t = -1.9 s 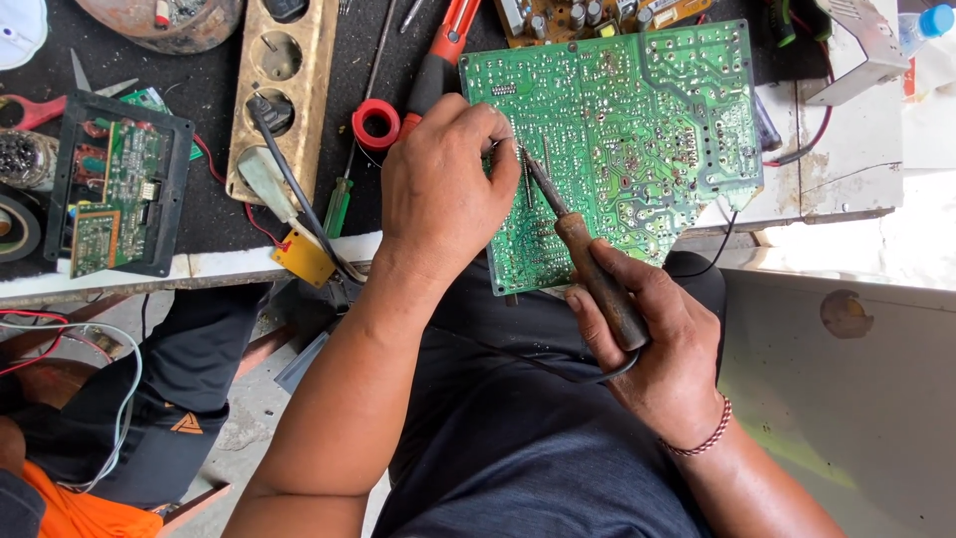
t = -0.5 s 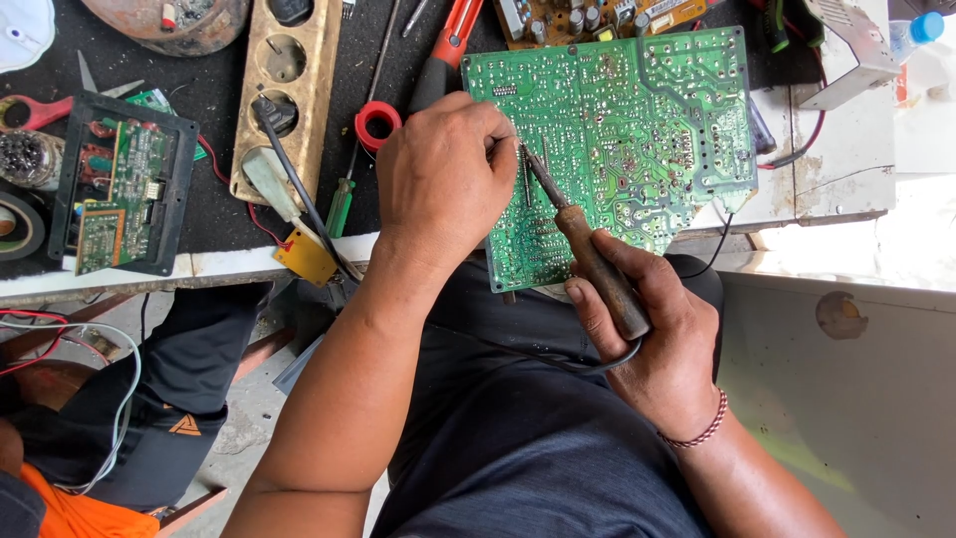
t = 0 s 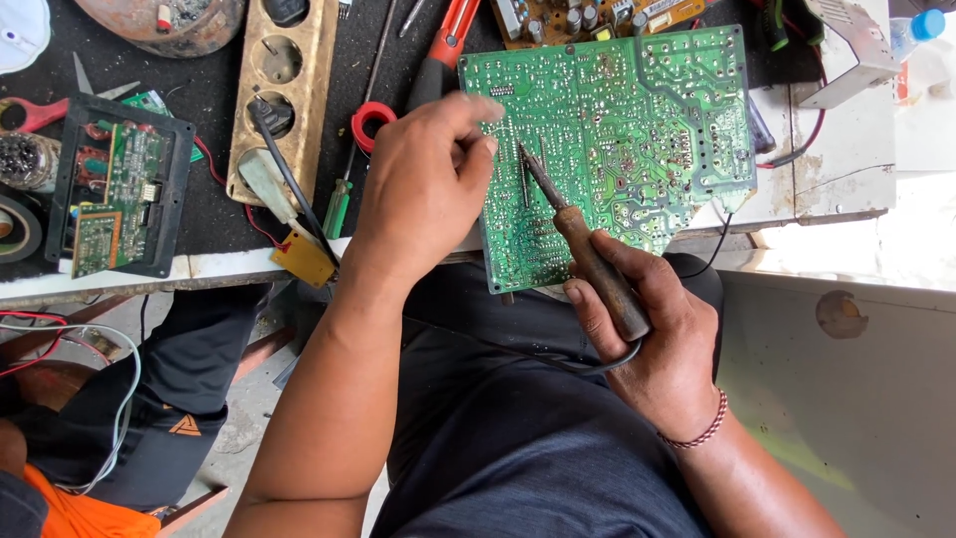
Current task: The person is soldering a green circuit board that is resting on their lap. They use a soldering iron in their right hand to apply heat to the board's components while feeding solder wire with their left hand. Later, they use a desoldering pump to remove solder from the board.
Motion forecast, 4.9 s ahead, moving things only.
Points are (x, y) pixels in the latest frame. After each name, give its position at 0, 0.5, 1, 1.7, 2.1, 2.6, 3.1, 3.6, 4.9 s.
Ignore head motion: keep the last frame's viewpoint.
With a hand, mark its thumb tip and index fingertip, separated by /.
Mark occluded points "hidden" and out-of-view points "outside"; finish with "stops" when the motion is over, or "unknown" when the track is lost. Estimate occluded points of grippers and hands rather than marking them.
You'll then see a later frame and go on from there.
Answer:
wooden-handled soldering iron: (578, 236) (581, 239) (579, 235) (577, 234) (578, 234) (576, 238) (576, 237) (578, 234) (589, 263)
thin solder wire: (487, 130) (495, 133) (503, 141) stops
left hand: (492, 141)/(500, 109) (484, 134)/(487, 138) (491, 136)/(490, 142) (496, 135)/(492, 141) (492, 137)/(494, 144) (494, 133)/(488, 150) stops
right hand: (578, 290)/(604, 240) (583, 290)/(610, 242) (578, 287)/(606, 238) (575, 286)/(603, 237) (574, 286)/(601, 237) (577, 290)/(603, 242) (577, 288)/(605, 242) (574, 284)/(603, 237) (594, 317)/(620, 270)

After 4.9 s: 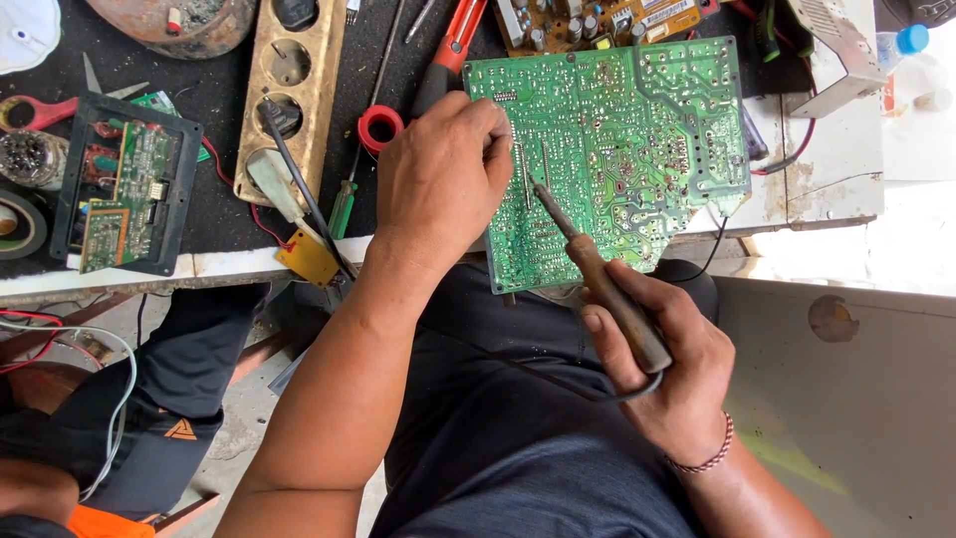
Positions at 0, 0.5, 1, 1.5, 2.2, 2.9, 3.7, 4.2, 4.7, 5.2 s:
wooden-handled soldering iron: (590, 263) (600, 243) (579, 235) (616, 230) (654, 254) (673, 266) (672, 278) (663, 280) (610, 292) (597, 291)
red and grey desoldering pump: (447, 58) (447, 58) (447, 58) (447, 58) (447, 58) outside (356, 180) (297, 159) (360, 159) (370, 161)
thin solder wire: (514, 142) (515, 144) (514, 143) (493, 135) (465, 207) (426, 220) stops
left hand: (500, 140)/(492, 154) (507, 138)/(498, 142) (509, 138)/(502, 143) (481, 142)/(482, 129) (448, 192)/(455, 179) (419, 20)/outside (222, 94)/(336, 159) (223, 96)/(274, 106) (393, 158)/(358, 109) (406, 163)/(358, 114)
right hand: (595, 315)/(620, 270) (598, 292)/(624, 246) (581, 281)/(606, 236) (611, 284)/(644, 238) (629, 311)/(655, 273) (652, 329)/(677, 290) (654, 338)/(678, 300) (650, 342)/(672, 304) (616, 341)/(631, 288) (605, 336)/(619, 285)

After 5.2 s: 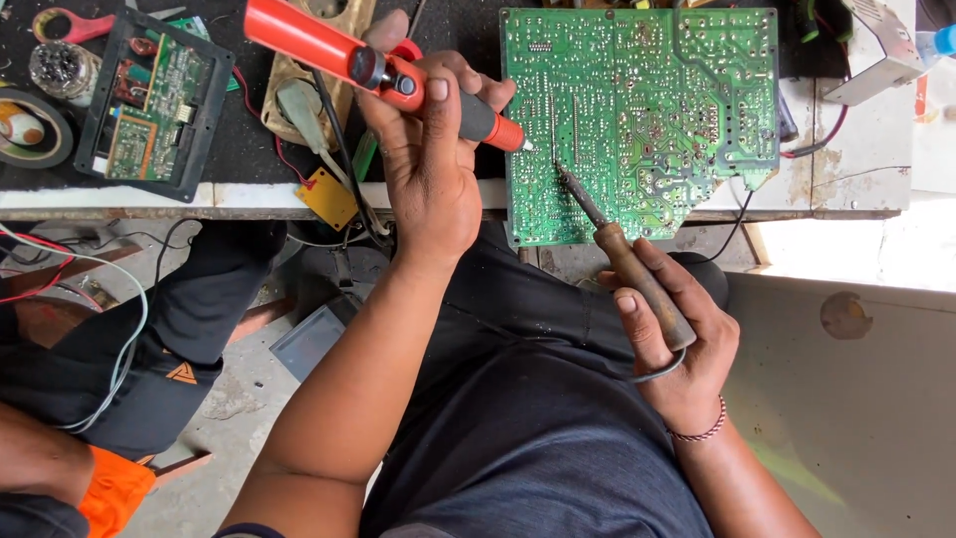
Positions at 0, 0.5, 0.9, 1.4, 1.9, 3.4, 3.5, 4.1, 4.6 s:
wooden-handled soldering iron: (617, 250) (605, 254) (596, 257) (592, 258) (593, 260) (594, 259) (594, 260) (635, 252) (617, 244)
red and grey desoldering pump: (406, 85) (405, 93) (406, 96) (411, 57) (459, 54) (515, 67) (512, 65) (392, 56) (455, 38)
left hand: (441, 92)/(398, 36) (446, 101)/(395, 45) (445, 102)/(405, 48) (430, 72)/(440, 40) (496, 50)/(489, 31) (540, 64)/(553, 64) (537, 67)/(549, 56) outside/(397, 68) outside/(476, 28)
right hand: (621, 294)/(640, 246) (597, 304)/(625, 251) (587, 310)/(622, 255) (581, 313)/(614, 260) (583, 313)/(614, 262) (587, 314)/(616, 260) (591, 314)/(621, 261) (638, 296)/(663, 247) (620, 291)/(639, 239)

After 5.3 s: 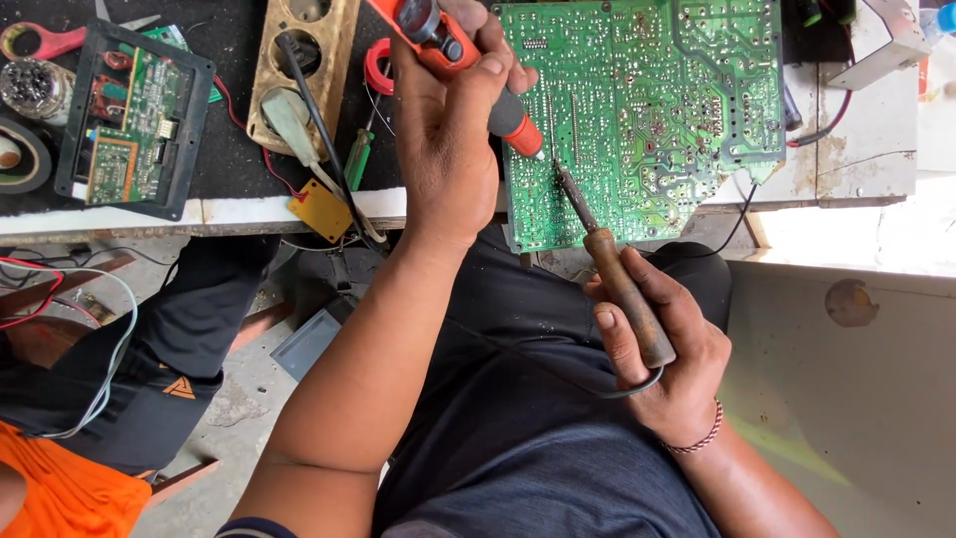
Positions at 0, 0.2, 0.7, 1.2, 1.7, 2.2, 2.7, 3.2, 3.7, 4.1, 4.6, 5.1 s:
wooden-handled soldering iron: (605, 256) (604, 256) (603, 257) (604, 256) (604, 256) (640, 247) (629, 249) (616, 247) (610, 251) (599, 253) stops
red and grey desoldering pump: (453, 52) (452, 52) (465, 46) (484, 53) (544, 84) (447, 50) (406, 55) (442, 31) (441, 39) stops
left hand: (493, 67)/(473, 36) (494, 67)/(470, 31) (500, 50)/(478, 24) (518, 54)/(511, 23) (585, 84)/(583, 65) (469, 38)/(464, 20) outside/(428, 33) outside/(453, 16) (455, 25)/(463, 13) (455, 27)/(455, 26) (455, 36)/(459, 32) (459, 36)/(459, 20)
right hand: (606, 311)/(631, 255) (604, 310)/(629, 254) (603, 311)/(628, 256) (605, 312)/(627, 256) (603, 310)/(629, 252) (639, 300)/(668, 243) (631, 303)/(654, 246) (620, 299)/(641, 243) (612, 306)/(636, 249) (593, 307)/(623, 254) stops

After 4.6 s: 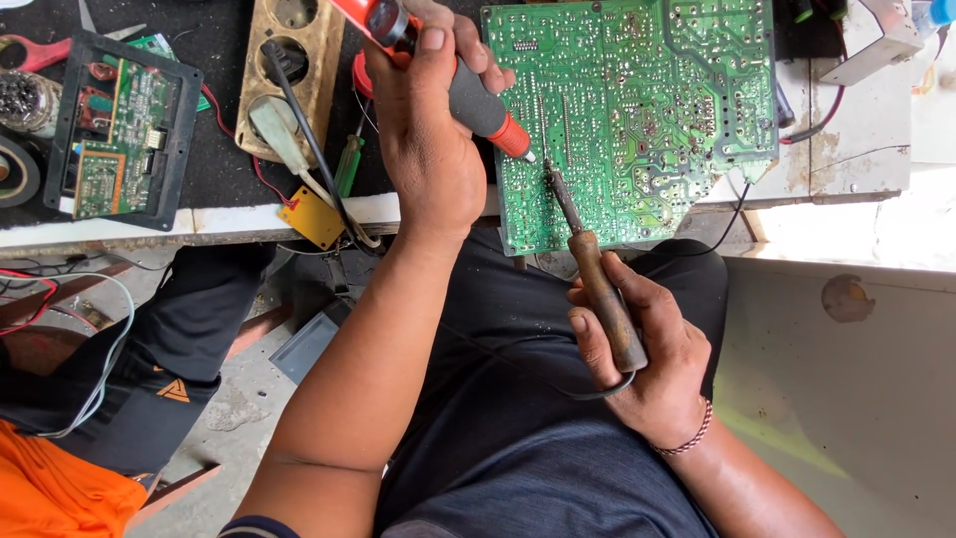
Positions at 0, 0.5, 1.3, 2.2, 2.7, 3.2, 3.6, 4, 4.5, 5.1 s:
wooden-handled soldering iron: (589, 259) (590, 260) (591, 260) (639, 258) (627, 252) (608, 249) (600, 253) stops
red and grey desoldering pump: (421, 54) (423, 50) (482, 60) (381, 93) (380, 56) (409, 31) (406, 31) (423, 39) stops
left hand: (440, 46)/(444, 42) (444, 46)/(444, 29) (518, 61)/(511, 13) outside/(397, 103) outside/(396, 23) (430, 6)/(423, 14) (431, 15)/(428, 19) (441, 24)/(441, 11) (450, 35)/(446, 29) (450, 33)/(446, 25)
right hand: (579, 316)/(612, 261) (585, 315)/(613, 261) (583, 314)/(614, 261) (635, 312)/(663, 258) (627, 308)/(653, 251) (610, 305)/(633, 248) (599, 309)/(626, 252) stops

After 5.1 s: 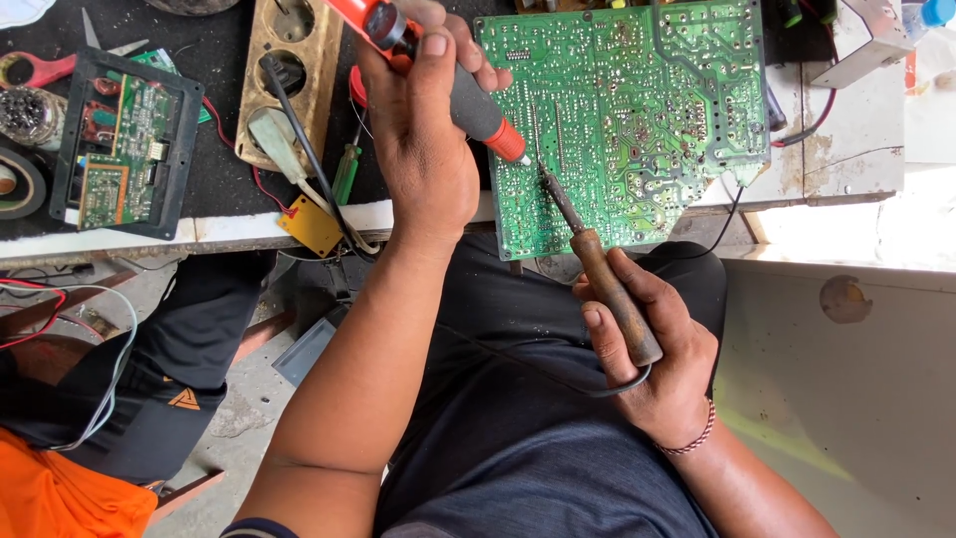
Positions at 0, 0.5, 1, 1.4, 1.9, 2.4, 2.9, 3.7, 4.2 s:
wooden-handled soldering iron: (592, 257) (592, 258) (592, 259) (593, 259) (641, 258) (633, 257) (638, 261) (623, 342) (622, 340)
red and grey desoldering pump: (414, 57) (441, 56) (486, 77) (472, 66) (366, 155) (352, 110) (359, 98) (359, 72) (360, 71)
left hand: (438, 46)/(434, 38) (472, 49)/(463, 15) (524, 75)/(513, 25) (507, 60)/(507, 36) (131, 106)/(381, 160) (303, 44)/(364, 82) (318, 51)/(361, 74) (308, 17)/(363, 46) (308, 10)/(367, 43)
right hand: (592, 312)/(616, 256) (592, 313)/(615, 257) (592, 312)/(616, 257) (594, 313)/(616, 257) (640, 313)/(669, 254) (632, 313)/(660, 256) (636, 322)/(667, 259) (650, 422)/(663, 336) (649, 421)/(658, 337)

